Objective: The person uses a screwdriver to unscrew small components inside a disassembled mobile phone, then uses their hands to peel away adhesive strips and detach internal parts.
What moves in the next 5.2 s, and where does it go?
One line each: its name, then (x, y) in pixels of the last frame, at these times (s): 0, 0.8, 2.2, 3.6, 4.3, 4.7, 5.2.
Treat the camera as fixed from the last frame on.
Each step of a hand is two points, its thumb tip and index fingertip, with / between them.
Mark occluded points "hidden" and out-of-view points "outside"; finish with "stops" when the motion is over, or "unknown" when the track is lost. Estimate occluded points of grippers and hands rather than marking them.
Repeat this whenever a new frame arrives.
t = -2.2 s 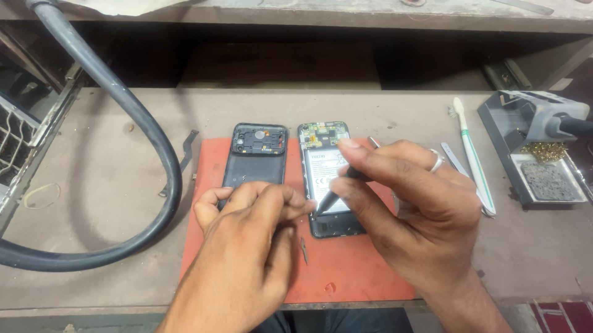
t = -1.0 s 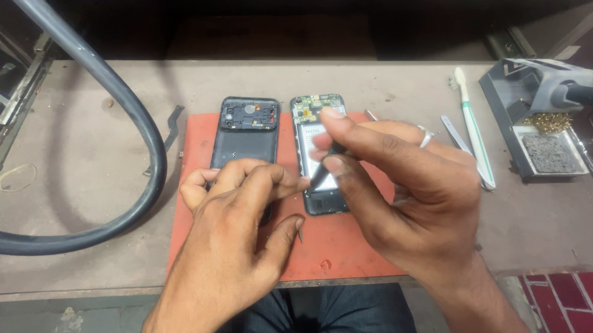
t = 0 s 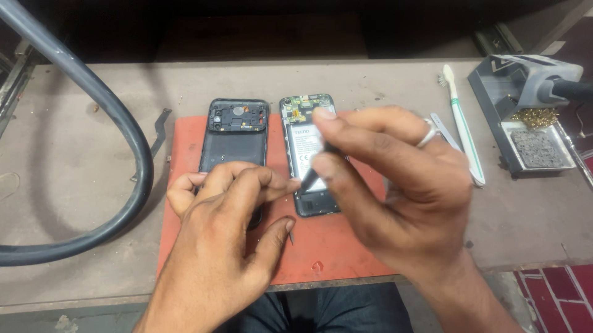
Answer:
black and blue precision screwdriver: (315, 170) (313, 175) (312, 174) (398, 141) (400, 141) (398, 143) (395, 145)
left hand: (288, 226)/(286, 186) (286, 221)/(278, 184) (288, 222)/(283, 183) (226, 170)/(219, 181) (205, 158)/(212, 149) (205, 158)/(204, 160) (197, 160)/(196, 160)
right hand: (319, 159)/(320, 125) (319, 152)/(318, 121) (311, 154)/(321, 123) (375, 156)/(434, 81) (379, 153)/(440, 82) (381, 159)/(437, 92) (378, 157)/(433, 87)

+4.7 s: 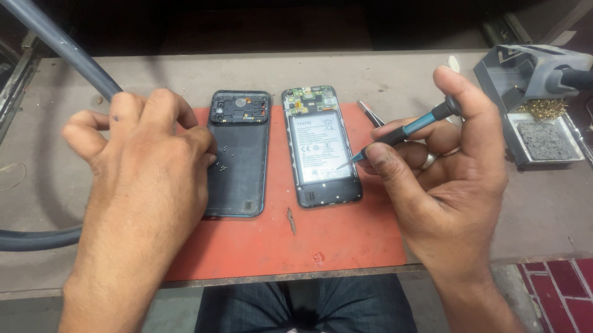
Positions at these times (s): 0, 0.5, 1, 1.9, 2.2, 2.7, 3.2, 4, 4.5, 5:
left hand: (207, 149)/(206, 151) (198, 150)/(198, 152) (241, 162)/(228, 162) (311, 181)/(298, 154) (320, 185)/(302, 161) (328, 183)/(304, 163) (328, 185)/(308, 161) (326, 184)/(308, 157) (325, 185)/(308, 155) (335, 175)/(313, 138)
right hand: (385, 150)/(442, 80) (381, 147)/(438, 74) (380, 149)/(437, 79) (390, 144)/(474, 70) (385, 149)/(471, 72) (374, 157)/(467, 71) (371, 158)/(461, 71) (373, 158)/(463, 74) (368, 161)/(459, 72) (370, 157)/(463, 72)

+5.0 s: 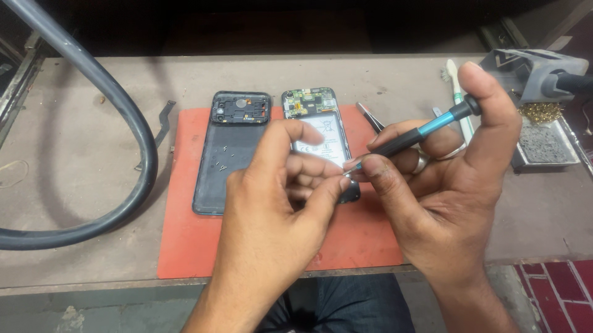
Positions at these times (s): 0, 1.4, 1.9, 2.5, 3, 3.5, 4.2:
black and blue precision screwdriver: (410, 138) (440, 129) (436, 130) (438, 129) (477, 133) (371, 207) (357, 227)
opened phone with white battery: (320, 146) (320, 146) (320, 146) (320, 146) (318, 146) (315, 150) (318, 181)
dark phone back cover: (233, 152) (233, 152) (233, 152) (233, 152) (233, 152) (224, 144) (220, 145)
tiny silver screw: (342, 175) (361, 156) (360, 158) (362, 154) hidden hidden hidden
left hand: (340, 174)/(318, 138) (322, 192)/(326, 184) (331, 201)/(335, 202) (316, 182)/(325, 162) (355, 186)/(293, 147) (318, 197)/(284, 139) (281, 233)/(303, 161)
right hand: (374, 157)/(466, 76) (401, 140)/(502, 82) (400, 139)/(498, 75) (404, 138)/(503, 81) (452, 150)/(540, 66) (367, 220)/(353, 208) (370, 241)/(356, 222)

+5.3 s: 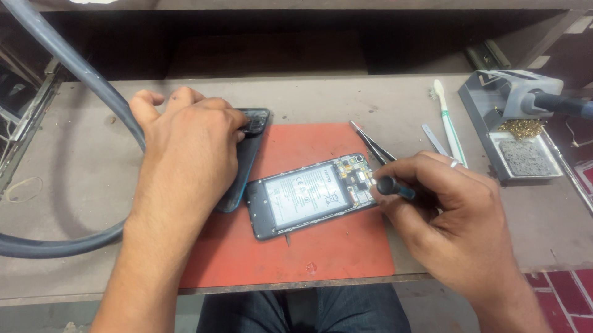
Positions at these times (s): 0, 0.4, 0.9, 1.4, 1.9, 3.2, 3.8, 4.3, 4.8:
black and blue precision screwdriver: (404, 191) (401, 193) (393, 197) (389, 200) (386, 200) (440, 205) (430, 200) (437, 196) (457, 191)
black plastic motherboard cover: (248, 123) (250, 126) (249, 125) (252, 129) (251, 123) (380, 176) (387, 182) (399, 180) (380, 172)
left hand: (234, 128)/(239, 130) (238, 135)/(238, 135) (236, 135)/(234, 134) (229, 136)/(240, 138) (228, 124)/(228, 128) (362, 181)/(354, 125) (341, 218)/(334, 150) (343, 219)/(342, 151) (349, 162)/(366, 155)
right hand: (393, 199)/(381, 179) (391, 203)/(376, 181) (391, 210)/(371, 186) (383, 211)/(369, 191) (375, 209)/(365, 193) (381, 222)/(384, 154) (386, 227)/(374, 159) (392, 230)/(384, 144) (395, 180)/(407, 143)

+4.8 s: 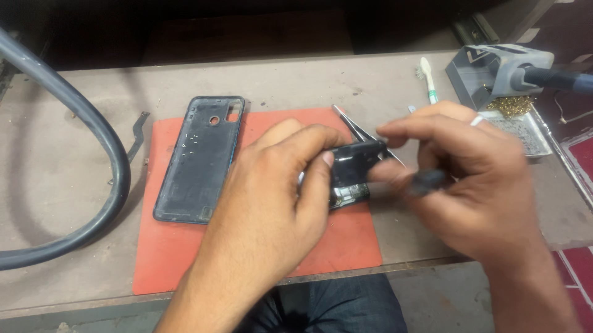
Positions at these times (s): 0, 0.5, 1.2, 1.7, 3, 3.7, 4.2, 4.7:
black and blue precision screwdriver: (435, 180) (432, 184) (416, 205) (408, 203) (427, 236) (424, 228) (400, 200) (401, 202)
black plastic motherboard cover: (355, 164) (351, 160) (347, 172) (345, 175) stops
left hand: (324, 154)/(342, 145) (330, 148)/(337, 124) (328, 134)/(330, 102) (318, 197)/(320, 151) (318, 195)/(333, 167) (339, 202)/(335, 169) (339, 202)/(326, 158) (340, 202)/(328, 156)
right hand: (373, 171)/(385, 131) (384, 175)/(382, 159) (366, 212)/(357, 147) (362, 207)/(343, 173) (393, 216)/(374, 201) (386, 204)/(369, 183) (376, 175)/(352, 151) (384, 181)/(349, 147)

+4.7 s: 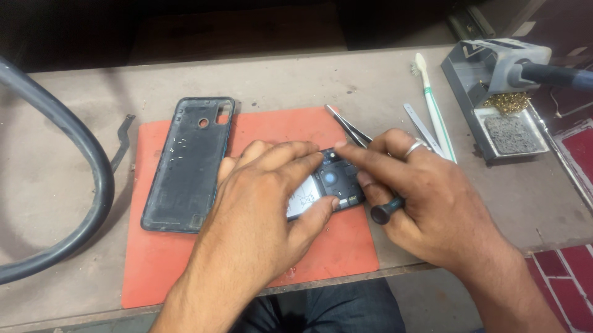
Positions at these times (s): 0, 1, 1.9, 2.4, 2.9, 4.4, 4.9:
black and blue precision screwdriver: (395, 205) (399, 211) (400, 213) (386, 213) (387, 227) (435, 183) (430, 180)
opened phone with white battery: (301, 190) (297, 195) (305, 163) (302, 158) (295, 166) (290, 163) (290, 163)
black plastic motherboard cover: (337, 179) (338, 180) (339, 194) (325, 193) (304, 207) hidden (312, 204)
left hand: (333, 206)/(321, 160) (299, 233)/(299, 161) (272, 188)/(281, 139) (275, 169)/(264, 141) (284, 183)/(260, 141) (325, 239)/(321, 239) (307, 218)/(297, 214)
right hand: (377, 184)/(342, 150) (357, 198)/(344, 146) (358, 219)/(353, 167) (334, 215)/(342, 176) (347, 213)/(333, 171) (412, 189)/(420, 169) (401, 192)/(446, 135)

